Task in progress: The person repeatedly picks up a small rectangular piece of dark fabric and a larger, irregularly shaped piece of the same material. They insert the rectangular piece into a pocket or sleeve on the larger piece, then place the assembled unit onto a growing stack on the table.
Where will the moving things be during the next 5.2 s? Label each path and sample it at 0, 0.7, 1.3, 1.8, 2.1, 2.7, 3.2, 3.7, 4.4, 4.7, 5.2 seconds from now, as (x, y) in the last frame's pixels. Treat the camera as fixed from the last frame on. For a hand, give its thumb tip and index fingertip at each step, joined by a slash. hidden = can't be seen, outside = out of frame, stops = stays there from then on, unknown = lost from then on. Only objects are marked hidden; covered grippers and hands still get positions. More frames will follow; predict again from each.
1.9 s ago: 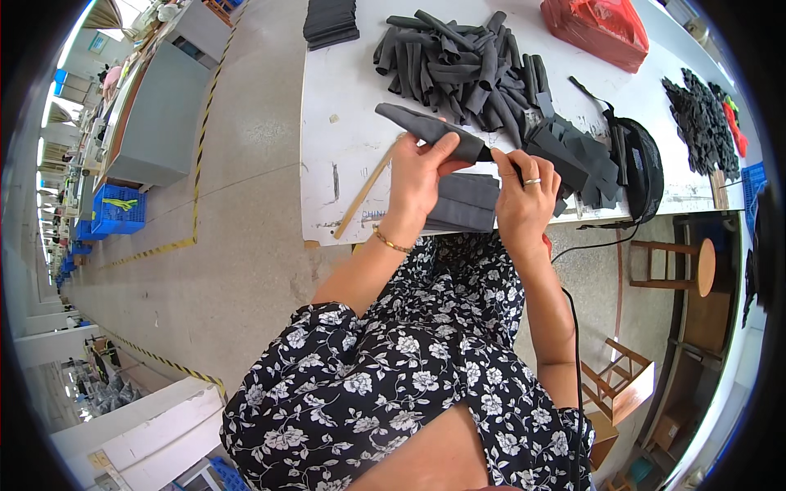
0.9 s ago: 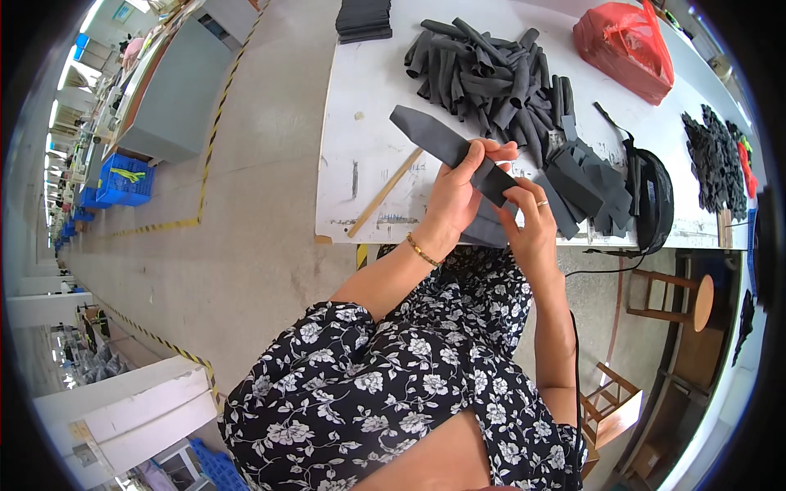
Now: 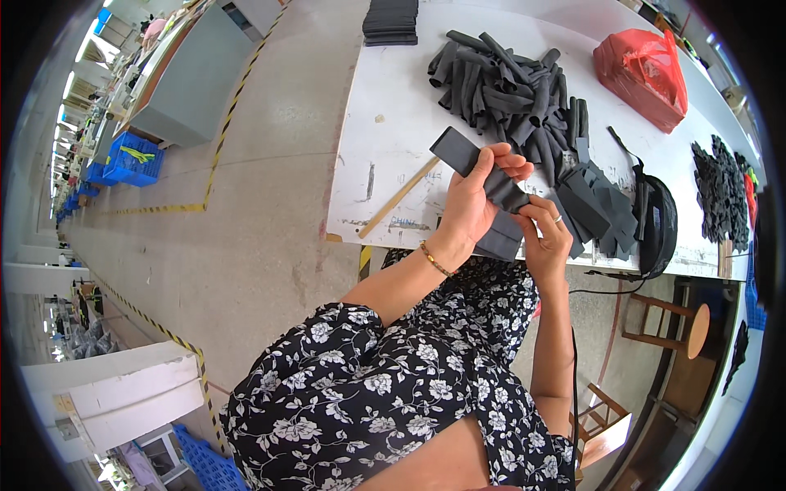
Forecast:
dark gray fabric sleeve: (479, 169) (488, 165) (503, 181) (505, 200) (488, 237) (500, 241) stops
dark gray fabric sleeve: hidden hidden hidden hidden hidden hidden (512, 118) (481, 153) (483, 158) (490, 163) (473, 148)
black rectangular insert: hidden hidden hidden hidden hidden hidden hidden (574, 206) (540, 210) (541, 199) (527, 209)
black rectangular insert: (566, 227) (566, 227) (566, 227) (566, 227) (566, 227) (557, 219) (568, 229) hidden hidden hidden (572, 245)
left hand: (483, 147)/(506, 150) (475, 140)/(501, 137) (444, 153)/(449, 148) (454, 152)/(461, 144) (459, 202)/(454, 186) (532, 84)/(520, 87) (511, 123)/(509, 122) (494, 154)/(493, 149) (492, 153)/(498, 151) (500, 161)/(510, 153) (520, 163)/(529, 145)
right hand: (519, 214)/(525, 211) (517, 200)/(523, 202) (520, 216)/(528, 207) (531, 204)/(531, 201) (514, 239)/(519, 241) (549, 234)/(555, 227) (556, 231)/(559, 235) (585, 219)/(588, 216) (536, 223)/(549, 203) (548, 216)/(553, 198) (516, 218)/(543, 189)

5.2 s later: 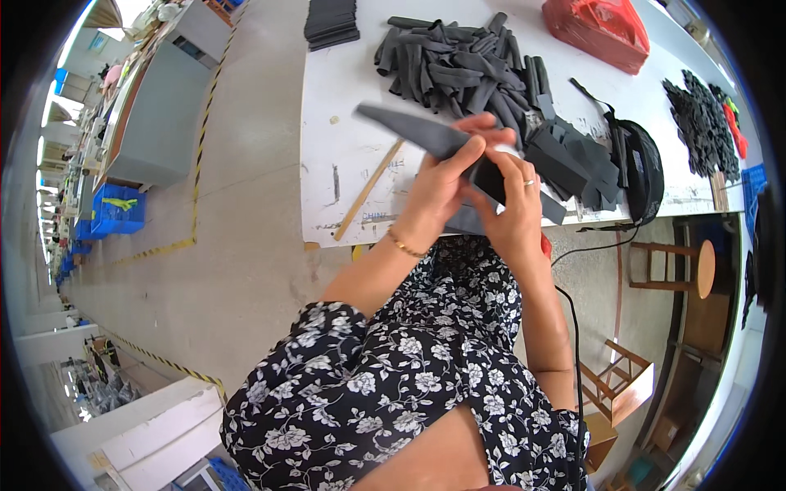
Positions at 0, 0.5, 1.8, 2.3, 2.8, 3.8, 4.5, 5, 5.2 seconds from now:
dark gray fabric sleeve: (420, 130) (412, 136) (438, 146) (438, 141) (443, 160) (462, 221) stops
dark gray fabric sleeve: hidden hidden hidden hidden hidden hidden (440, 90) (417, 116) (417, 121)
black rectangular insert: (549, 206) (549, 206) (549, 206) (549, 206) (542, 201) (532, 195) (523, 194) (520, 200) (517, 208)
left hand: (469, 134)/(477, 114) (460, 136)/(481, 136) (456, 133)/(477, 128) (448, 125)/(475, 118) (402, 139)/(412, 127) (420, 138)/(415, 136) (437, 94)/(441, 93) (405, 102)/(427, 105) (413, 112)/(431, 114)
right hand: (480, 191)/(500, 156) (484, 195)/(492, 177) (494, 176)/(496, 173) (484, 170)/(488, 171) (493, 184)/(500, 176) (515, 194)/(525, 186) (529, 206)/(534, 197) (524, 216)/(531, 201) (512, 229)/(525, 207)

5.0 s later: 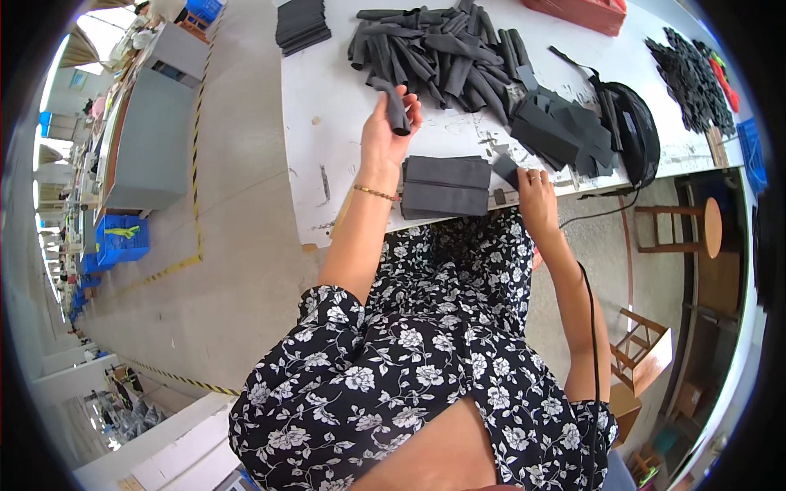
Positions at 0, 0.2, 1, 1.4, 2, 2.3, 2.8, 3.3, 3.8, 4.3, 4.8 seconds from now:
dark gray fabric sleeve: (393, 104) (394, 108) (411, 118) (421, 121) (414, 113) (391, 112) (390, 124) (389, 128) (402, 126) (402, 134) (404, 133)
black rectangular insert: (512, 174) (510, 183) (487, 160) (475, 145) (483, 138) (470, 160) (457, 158) (454, 155) (474, 153) hidden hidden
left hand: (379, 92)/(402, 92) (387, 100)/(407, 100) (414, 108)/(424, 109) (429, 110)/(435, 112) (444, 116)/(432, 99) (444, 115)/(460, 111) (429, 116)/(451, 115) (428, 122)/(450, 120) (398, 102)/(422, 92) (416, 116)/(444, 115) (421, 115)/(446, 112)
right hand: (518, 190)/(523, 174) (507, 205)/(517, 182) (484, 175)/(493, 155) (479, 155)/(478, 142) (479, 151)/(481, 124) (467, 174)/(476, 145) (459, 167)/(458, 149) (455, 169)/(458, 155) (474, 169)/(477, 164) (465, 164)/(472, 157) (463, 163)/(471, 154)

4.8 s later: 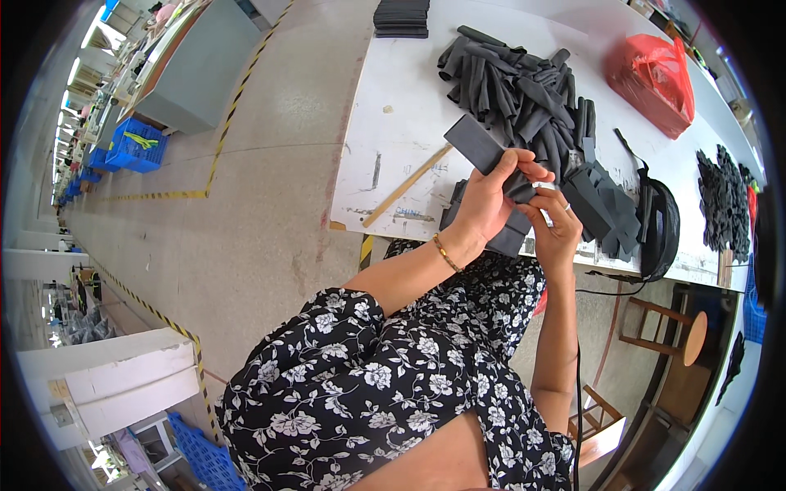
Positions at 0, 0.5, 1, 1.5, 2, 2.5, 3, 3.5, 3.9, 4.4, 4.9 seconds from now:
dark gray fabric sleeve: (490, 160) (533, 156) (519, 172) (501, 230) (510, 234) stops
dark gray fabric sleeve: hidden hidden hidden hidden (471, 97) (476, 109) (472, 135) (488, 148) (491, 145) stops
black rectangular insert: hidden hidden hidden hidden (575, 206) (588, 190) (533, 199) (532, 191) (540, 189) (548, 191) (551, 199)
left hand: (509, 150)/(529, 157) (495, 134)/(524, 133) (448, 137)/(458, 133) (461, 201)/(451, 194) (493, 87)/(490, 93) (478, 108)/(476, 109) (483, 130)/(485, 134) (499, 145)/(505, 147) (504, 144)/(510, 141) (510, 144)/(516, 138) (516, 155)/(517, 131)
right hand: (523, 205)/(532, 201) (542, 184)/(533, 182) (530, 194)/(531, 193) (519, 235)/(529, 240) (574, 217)/(582, 202) (583, 203)/(598, 186) (530, 215)/(545, 191) (543, 206)/(543, 193) (551, 209)/(550, 189) (559, 213)/(559, 194) (544, 209)/(560, 188)

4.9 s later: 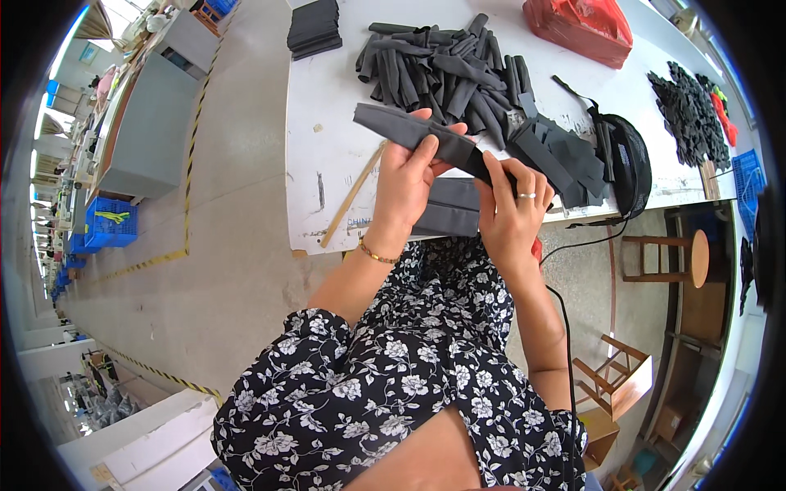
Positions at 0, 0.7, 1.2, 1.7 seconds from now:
dark gray fabric sleeve: (413, 133) (405, 135) (410, 149) (427, 152)
black rectangular insert: (485, 168) (467, 183) (462, 188) hidden
left hand: (434, 136)/(431, 112) (450, 143)/(467, 152) (443, 148)/(457, 143) (423, 130)/(446, 129)
right hand: (482, 181)/(490, 154) (460, 199)/(468, 179) (458, 199)/(466, 185) (476, 191)/(478, 185)

